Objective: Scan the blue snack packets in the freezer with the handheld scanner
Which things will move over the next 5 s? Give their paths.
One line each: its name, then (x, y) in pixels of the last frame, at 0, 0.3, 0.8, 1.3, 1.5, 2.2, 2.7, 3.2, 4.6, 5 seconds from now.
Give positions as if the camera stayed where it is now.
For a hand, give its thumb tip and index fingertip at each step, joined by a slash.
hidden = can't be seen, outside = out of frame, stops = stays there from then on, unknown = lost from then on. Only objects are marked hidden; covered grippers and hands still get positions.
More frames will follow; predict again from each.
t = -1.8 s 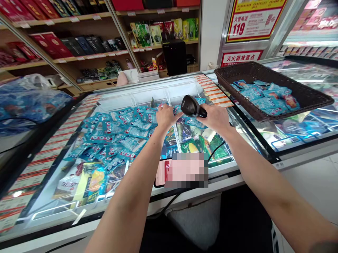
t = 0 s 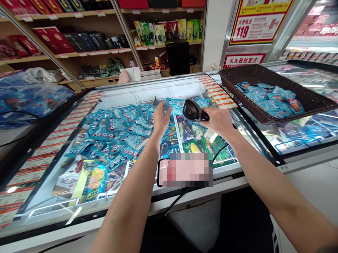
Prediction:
black handheld barcode scanner: (194, 111) (194, 111) (200, 106) (207, 107) (208, 107) (205, 106) (202, 110) (197, 114) (202, 111) (206, 108)
blue snack packet: (175, 106) (176, 107) (165, 107) (167, 107) (169, 107) (169, 107) hidden hidden hidden hidden
blue snack packet: hidden hidden (199, 120) (199, 120) (199, 120) (192, 115) (178, 107) hidden (172, 108) (175, 114)
left hand: (171, 108)/(170, 107) (171, 108)/(170, 107) (164, 108)/(156, 98) (175, 115)/(177, 115) (175, 114)/(177, 110) (198, 120)/(193, 115) (175, 110)/(169, 110) unknown
right hand: (199, 120)/(202, 113) (199, 119)/(202, 113) (204, 115)/(209, 110) (211, 116)/(216, 110) (213, 116)/(216, 109) (210, 116)/(214, 110) (209, 118)/(211, 111) (204, 122)/(206, 114) (208, 119)/(210, 112) (212, 117)/(215, 112)

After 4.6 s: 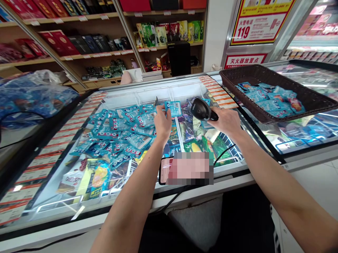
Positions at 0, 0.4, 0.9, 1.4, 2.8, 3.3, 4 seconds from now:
black handheld barcode scanner: (202, 110) (207, 108) (212, 104) (219, 99) (205, 108) (194, 115) (191, 117)
blue snack packet: (201, 103) (201, 103) (201, 103) (201, 103) (184, 108) (172, 110) (173, 111)
left hand: (170, 110)/(166, 109) (173, 114)/(172, 104) (178, 115)/(176, 109) (188, 113)/(188, 105) (182, 111)/(177, 102) (167, 109)/(163, 111) (166, 110)/(163, 111)
right hand: (208, 119)/(210, 112) (212, 117)/(215, 111) (216, 114)/(220, 109) (219, 107)/(225, 105) (209, 117)/(213, 112) (202, 123)/(203, 115) (198, 124)/(200, 118)

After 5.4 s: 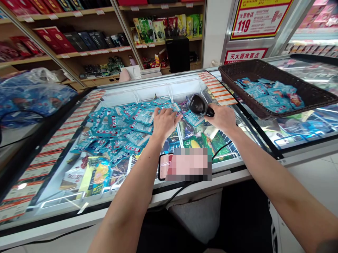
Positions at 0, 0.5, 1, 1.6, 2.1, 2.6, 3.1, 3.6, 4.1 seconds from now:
black handheld barcode scanner: (200, 106) (201, 105) (199, 107) (192, 110) (191, 111) (191, 111) (192, 113) (193, 116) (194, 121)
blue snack packet: (193, 118) (193, 118) (173, 105) (173, 105) (173, 105) (173, 105) (174, 107) (177, 110) (176, 112)
left hand: (181, 116)/(179, 114) (189, 121)/(186, 112) (171, 107)/(166, 107) (170, 107)/(167, 108) (170, 108)/(168, 107) (170, 108)/(168, 108) (172, 111)/(168, 105) (173, 113)/(171, 102) (174, 111)/(173, 99)
right hand: (205, 115)/(209, 109) (206, 115)/(210, 109) (204, 116)/(208, 109) (199, 119)/(200, 111) (198, 119)/(200, 111) (199, 119)/(200, 112) (199, 121)/(201, 113) (201, 125)/(202, 116) (199, 134)/(200, 117)

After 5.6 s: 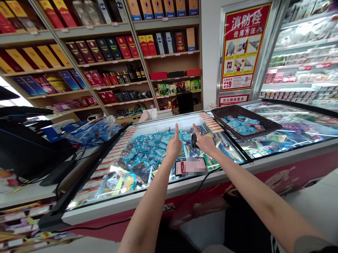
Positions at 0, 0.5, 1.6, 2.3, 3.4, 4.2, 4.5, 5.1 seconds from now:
black handheld barcode scanner: (194, 141) (194, 141) (194, 141) (181, 134) (177, 130) (184, 135) stops
blue snack packet: (186, 136) (186, 136) (186, 136) hidden (195, 133) stops
left hand: (179, 141)/(176, 126) (173, 125)/(176, 139) (163, 123)/(171, 136) (188, 136)/(188, 140) (176, 136)/(173, 135) (181, 141)/(179, 140) stops
right hand: (200, 141)/(196, 125) (201, 121)/(198, 138) (202, 117)/(200, 132) (185, 148)/(188, 143) (197, 130)/(197, 131) (198, 131)/(197, 127) stops

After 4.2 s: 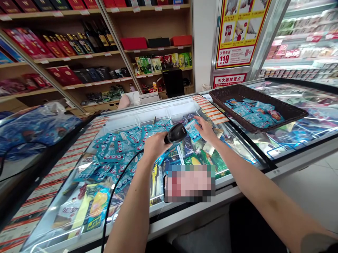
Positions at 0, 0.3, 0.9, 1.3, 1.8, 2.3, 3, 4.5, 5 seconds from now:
black handheld barcode scanner: (176, 134) (177, 135) (177, 134) (178, 136) (178, 132) (168, 128) (167, 130) (177, 137) (176, 137)
blue snack packet: (193, 130) (193, 129) (194, 129) (195, 128) (195, 127) (199, 129) (201, 128) hidden hidden
blue snack packet: hidden hidden hidden hidden hidden (171, 143) (185, 138) (192, 128) (193, 128)
left hand: (171, 142)/(168, 140) (171, 143)/(169, 140) (172, 143)/(170, 140) (172, 143)/(171, 141) (171, 141)/(170, 137) (162, 137)/(162, 129) (162, 138)/(161, 132) (169, 144)/(170, 138) (169, 144)/(170, 138)
right hand: (195, 125)/(194, 118) (195, 124)/(193, 119) (196, 123)/(194, 118) (197, 122)/(195, 117) (198, 122)/(196, 116) (199, 126)/(198, 121) (182, 144)/(186, 135) (197, 126)/(194, 121) (198, 125)/(196, 121)

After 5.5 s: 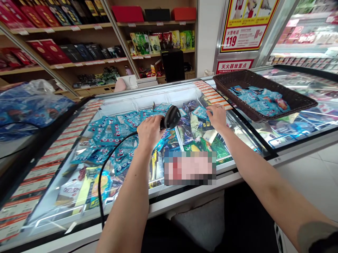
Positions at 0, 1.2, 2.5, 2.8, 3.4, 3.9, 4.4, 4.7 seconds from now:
black handheld barcode scanner: (171, 118) (163, 114) (173, 124) (173, 124) (167, 118) (150, 116) (146, 117) (147, 118)
blue snack packet: hidden (182, 117) (189, 113) (189, 113) (193, 114) (195, 115) stops
left hand: (164, 126)/(164, 119) (158, 124)/(155, 117) (164, 131)/(165, 124) (164, 131)/(166, 124) (161, 128)/(160, 120) (144, 126)/(143, 119) (141, 129)/(139, 120) (141, 129)/(139, 120)
right hand: (206, 111)/(205, 110) (181, 123)/(184, 120) (195, 115)/(194, 109) (194, 115)/(194, 109) (199, 114)/(198, 108) (198, 114)/(197, 110) (168, 128)/(168, 124) (162, 130)/(167, 128)

